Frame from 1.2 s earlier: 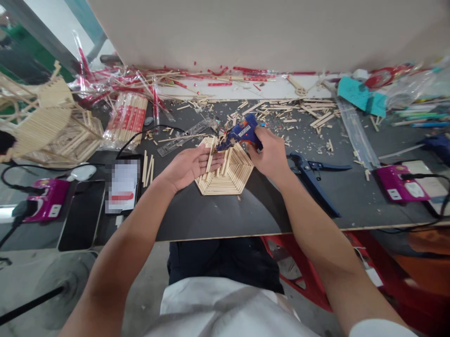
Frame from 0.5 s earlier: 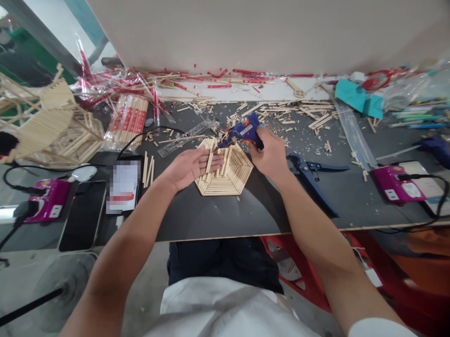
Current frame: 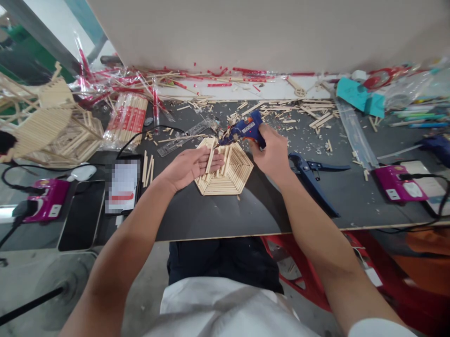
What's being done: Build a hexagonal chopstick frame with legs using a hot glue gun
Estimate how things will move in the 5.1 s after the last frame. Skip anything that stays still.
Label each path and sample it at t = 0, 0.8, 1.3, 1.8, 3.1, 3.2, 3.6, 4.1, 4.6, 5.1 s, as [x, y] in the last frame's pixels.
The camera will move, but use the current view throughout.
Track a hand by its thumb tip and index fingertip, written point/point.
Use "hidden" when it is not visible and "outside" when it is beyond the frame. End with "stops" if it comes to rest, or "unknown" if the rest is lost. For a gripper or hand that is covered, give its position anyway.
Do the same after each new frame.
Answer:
blue hot glue gun: [246, 128] [250, 126] [254, 123] [262, 120] [270, 133] stops
glued pair of short chopsticks: [210, 156] [211, 157] [211, 157] [210, 156] [191, 143] [192, 143] [204, 150] [207, 150] [207, 150] [220, 147]
left hand: [208, 149]/[217, 153] [210, 150]/[220, 153] [211, 151]/[221, 154] [207, 147]/[218, 152] [175, 124]/[196, 132] [177, 124]/[197, 133] [195, 132]/[210, 141] [200, 138]/[214, 144] [215, 151]/[215, 148] [217, 156]/[221, 151]
right hand: [251, 142]/[249, 134] [252, 139]/[251, 129] [254, 136]/[254, 126] [255, 135]/[262, 127] [202, 184]/[203, 153] [206, 181]/[207, 147] [201, 176]/[206, 127] [201, 175]/[206, 130] [204, 171]/[208, 132] [219, 148]/[218, 146]

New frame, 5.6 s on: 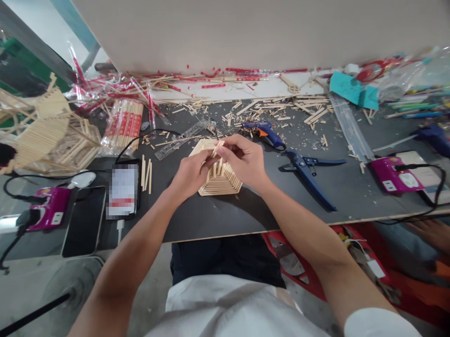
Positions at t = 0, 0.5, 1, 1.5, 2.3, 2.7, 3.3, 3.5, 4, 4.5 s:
glued pair of short chopsticks: [217, 148] [207, 146] [208, 149] [206, 149] [199, 148] [200, 144] [217, 151] [218, 154] [218, 155] [219, 151]
left hand: [214, 162]/[217, 163] [205, 145]/[201, 144] [207, 149]/[203, 148] [207, 148]/[202, 149] [204, 146]/[205, 148] [208, 149]/[208, 148] [214, 156]/[215, 155] [212, 157]/[218, 155] [216, 158]/[219, 157] [220, 160]/[224, 163]
right hand: [216, 149]/[217, 149] [220, 149]/[222, 146] [217, 152]/[215, 152] [215, 153]/[213, 153] [208, 160]/[204, 159] [209, 158]/[205, 156] [215, 155]/[213, 151] [216, 158]/[212, 155] [215, 160]/[214, 158] [217, 154]/[220, 142]

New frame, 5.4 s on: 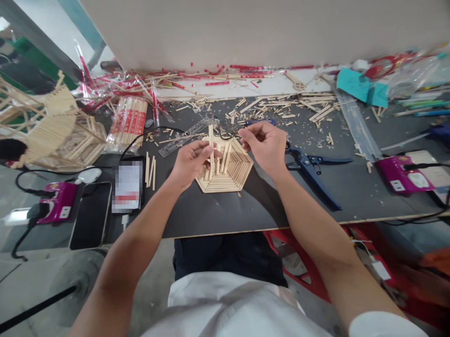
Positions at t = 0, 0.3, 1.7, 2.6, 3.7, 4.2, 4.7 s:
glued pair of short chopsticks: [212, 145] [201, 139] [175, 129] [174, 140] hidden hidden hidden
bunch of short chopstick pieces: [219, 160] [219, 160] [219, 160] [219, 160] [217, 153] [230, 133] [234, 146]
left hand: [217, 147]/[215, 148] [205, 135]/[204, 142] [184, 123]/[180, 134] [178, 152]/[178, 152] [223, 158]/[210, 170] [229, 147]/[227, 145] [227, 161]/[231, 160]
right hand: [240, 129]/[244, 137] [235, 135]/[233, 138] [271, 109]/[258, 129] [231, 155]/[230, 155] [227, 154]/[221, 152] [223, 147]/[225, 133] [222, 146]/[219, 147]

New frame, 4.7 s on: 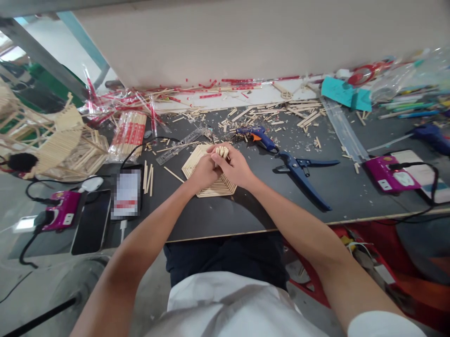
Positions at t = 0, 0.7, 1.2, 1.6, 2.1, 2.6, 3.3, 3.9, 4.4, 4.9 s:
blue hot glue gun: [259, 137] [259, 137] [259, 137] [259, 137] [259, 137] [259, 137] [259, 137] [259, 137] [257, 134] [259, 120]
hexagonal chopstick base: [213, 171] [213, 171] [214, 170] [218, 171] [223, 176] stops
glued pair of short chopsticks: hidden hidden hidden hidden hidden hidden [228, 160] [229, 148] [197, 129] [186, 131]
bunch of short chopstick pieces: [221, 153] [244, 141] [234, 152] [230, 150] [240, 132] [222, 144] [189, 153] [185, 160] [180, 167] [180, 167]
left hand: [220, 167]/[224, 166] [179, 138]/[182, 147] [204, 158]/[201, 153] [212, 163]/[209, 153] [222, 168]/[219, 154] [229, 158]/[224, 148] [193, 159]/[185, 157] [229, 150]/[229, 152] [193, 123]/[191, 123] [181, 124]/[180, 126]
right hand: [212, 153]/[211, 154] [232, 135]/[231, 142] [230, 158]/[233, 151] [233, 154]/[227, 149] [228, 136]/[232, 141] [223, 141]/[214, 139] [216, 165]/[211, 157] [217, 159]/[226, 162] [257, 138]/[263, 135] [253, 130]/[264, 125]

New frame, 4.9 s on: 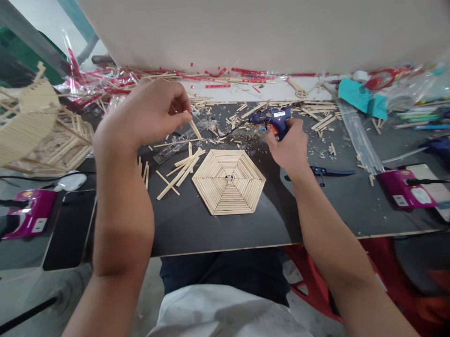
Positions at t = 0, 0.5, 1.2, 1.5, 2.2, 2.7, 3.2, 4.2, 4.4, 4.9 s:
blue hot glue gun: [274, 119] [269, 125] [243, 133] [242, 134] [241, 134] [241, 134] [244, 135] [243, 134] [242, 134] [260, 132]
glued pair of short chopsticks: [193, 125] [190, 118] [193, 119] [194, 122] [193, 124] [192, 125] [194, 126] [202, 135] stops
left hand: [187, 117]/[186, 118] [186, 111]/[182, 110] [193, 113]/[195, 109] [191, 115]/[195, 115] [189, 116]/[190, 117] [191, 117]/[190, 118] [194, 119]/[191, 119] [205, 125]/[198, 128] [206, 126]/[199, 129] [209, 126]/[201, 130]
right hand: [267, 130]/[278, 125] [261, 137]/[266, 133] [245, 147]/[248, 140] [246, 147]/[245, 140] [248, 146]/[245, 136] [249, 148]/[245, 136] [251, 147]/[247, 136] [252, 147]/[246, 135] [251, 146]/[246, 135] [259, 140]/[266, 136]

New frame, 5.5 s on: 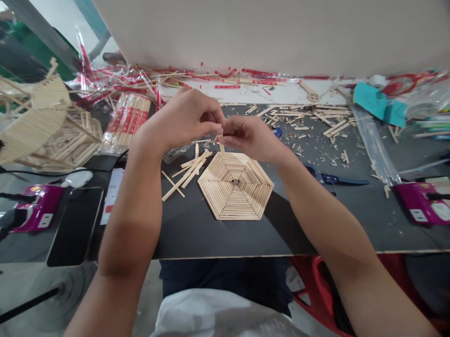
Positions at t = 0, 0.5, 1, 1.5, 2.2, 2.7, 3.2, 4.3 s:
glued pair of short chopsticks: [221, 140] [233, 122] [261, 98] [248, 110] [243, 118] [230, 132] [224, 138] [224, 139]
left hand: [221, 129]/[222, 132] [223, 149]/[216, 150] [176, 116]/[168, 116] [235, 131]/[231, 140] [238, 136]/[230, 142] [221, 144]/[218, 148] [215, 148]/[211, 151] [210, 140]/[214, 141]
right hand: [219, 141]/[218, 139] [227, 124]/[238, 119] [259, 91]/[265, 87] [247, 106]/[247, 100] [242, 107]/[246, 114] [222, 135]/[231, 133] [218, 142]/[227, 145] [216, 145]/[224, 149]

